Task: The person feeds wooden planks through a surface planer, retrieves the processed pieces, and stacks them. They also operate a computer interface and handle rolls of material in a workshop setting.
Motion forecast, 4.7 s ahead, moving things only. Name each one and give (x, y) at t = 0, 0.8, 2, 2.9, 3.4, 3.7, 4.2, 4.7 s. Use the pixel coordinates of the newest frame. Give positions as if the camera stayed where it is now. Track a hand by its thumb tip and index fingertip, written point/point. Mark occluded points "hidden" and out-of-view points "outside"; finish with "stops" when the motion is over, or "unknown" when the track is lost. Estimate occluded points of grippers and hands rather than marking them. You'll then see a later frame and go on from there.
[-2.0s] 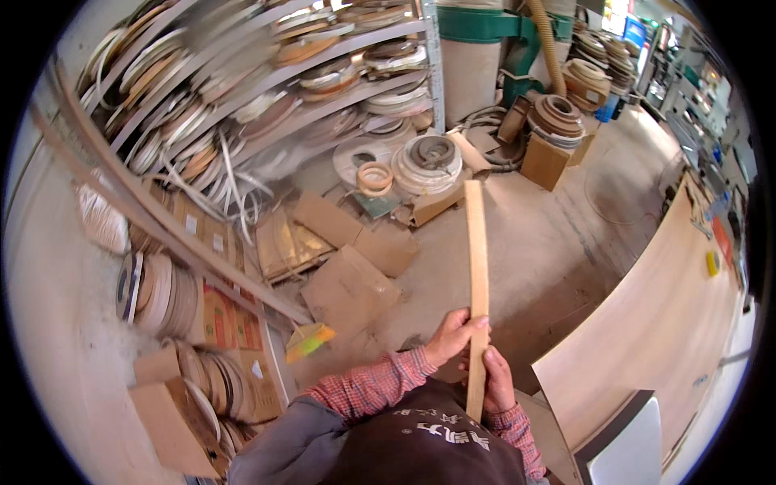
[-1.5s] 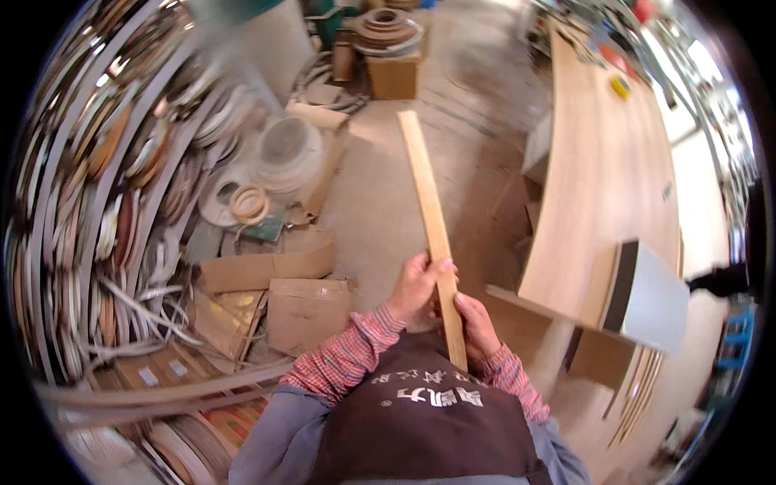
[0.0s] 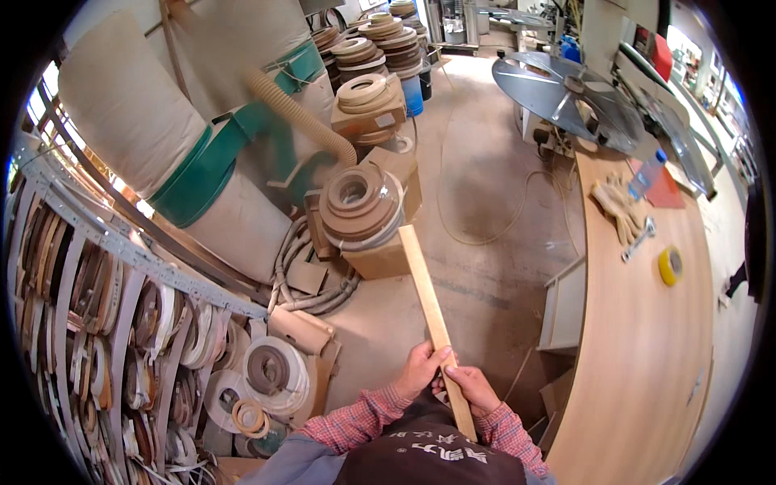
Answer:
light wood-grain strip: (438, 330) (413, 147) (467, 54) (467, 48) (441, 25) (433, 22) (424, 19) (419, 14)
left hand: (446, 347)/(451, 354) (421, 152)/(427, 157) (420, 79)/(422, 83) (449, 42)/(448, 45) (430, 28)/(429, 30) (418, 14)/(413, 10) (409, 12)/(404, 5) (410, 12)/(403, 7)
right hand: (447, 365)/(438, 380) (427, 159)/(428, 174) (464, 56)/(464, 60) (466, 48)/(467, 51) (441, 24)/(441, 28) (433, 21)/(432, 25) (426, 18)/(425, 22) (419, 14)/(418, 17)

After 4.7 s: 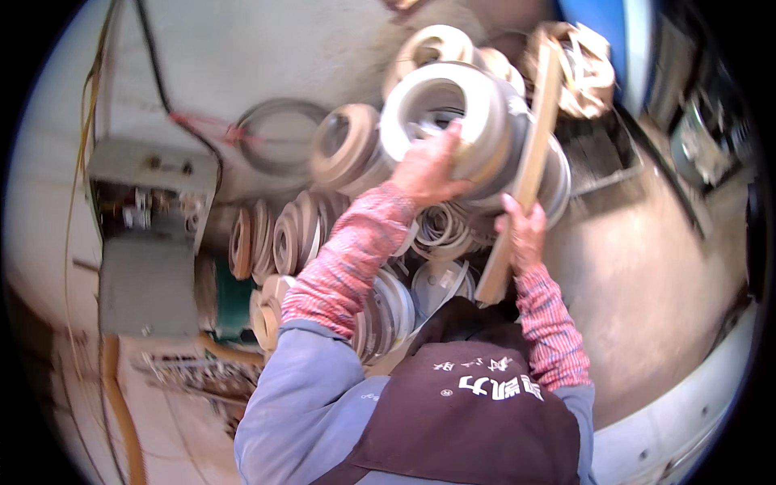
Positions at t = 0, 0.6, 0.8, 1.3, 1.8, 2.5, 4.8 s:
light wood-grain strip: (529, 176) (549, 180) (558, 167) (530, 160) (504, 176) (495, 179) (540, 326)
bunch of white edge-banding rolls: (443, 115) (442, 119) (444, 118) (437, 120) (437, 104) (441, 98) (440, 120)
left hand: (466, 183)/(455, 121) (484, 179)/(477, 124) (484, 175)/(477, 121) (457, 172)/(456, 114) (426, 151)/(437, 97) (425, 152)/(430, 100) outside/(204, 458)
right hand: (509, 198)/(510, 199) (530, 211)/(535, 207) (536, 185)/(542, 183) (509, 173)/(512, 167) (486, 186)/(484, 180) (480, 190)/(472, 172) (532, 325)/(533, 330)

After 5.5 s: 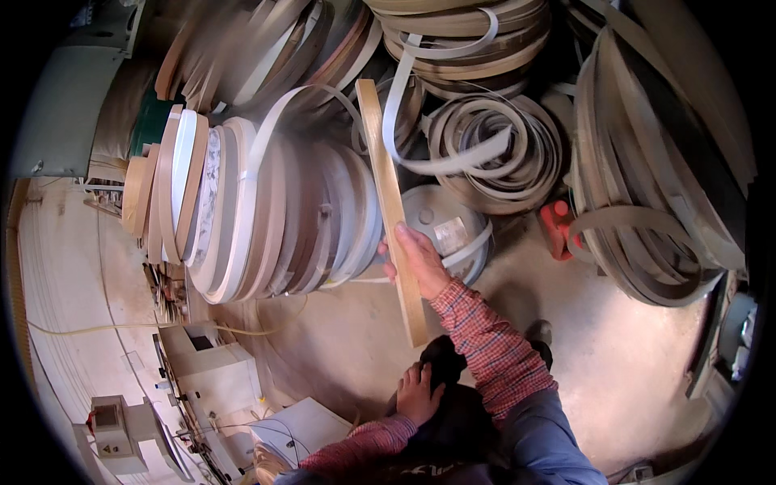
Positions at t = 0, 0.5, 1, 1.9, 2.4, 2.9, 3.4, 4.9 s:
light wood-grain strip: (393, 212) (355, 190) (351, 190) (449, 299) (499, 350) (313, 337) (192, 332) (171, 311)
left hand: (442, 385)/(427, 363) (434, 387)/(418, 366) (432, 388)/(417, 366) (452, 391)/(440, 372) (473, 364)/(475, 353) (307, 355)/(351, 356) (190, 339)/(200, 329) (179, 325)/(185, 324)
right hand: (400, 227)/(387, 244) (360, 193)/(349, 214) (352, 189)/(342, 209) (450, 313)/(451, 326) (504, 376)/(510, 385) (389, 415)/(419, 409) (235, 379)/(237, 362) (171, 322)/(176, 319)

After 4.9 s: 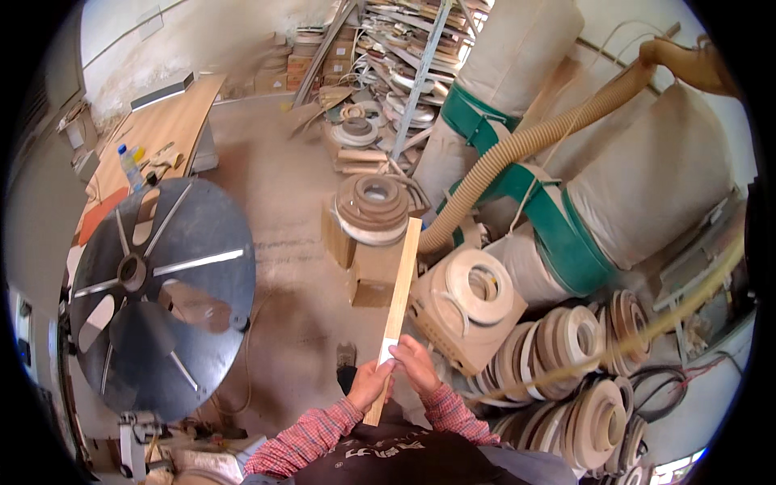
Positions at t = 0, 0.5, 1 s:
light wood-grain strip: (394, 321) (433, 209) (423, 166)
left hand: (389, 361)/(396, 370) (422, 241)/(422, 250) (397, 193)/(397, 201)
right hand: (393, 347)/(388, 340) (423, 233)/(422, 227) (402, 191)/(403, 188)

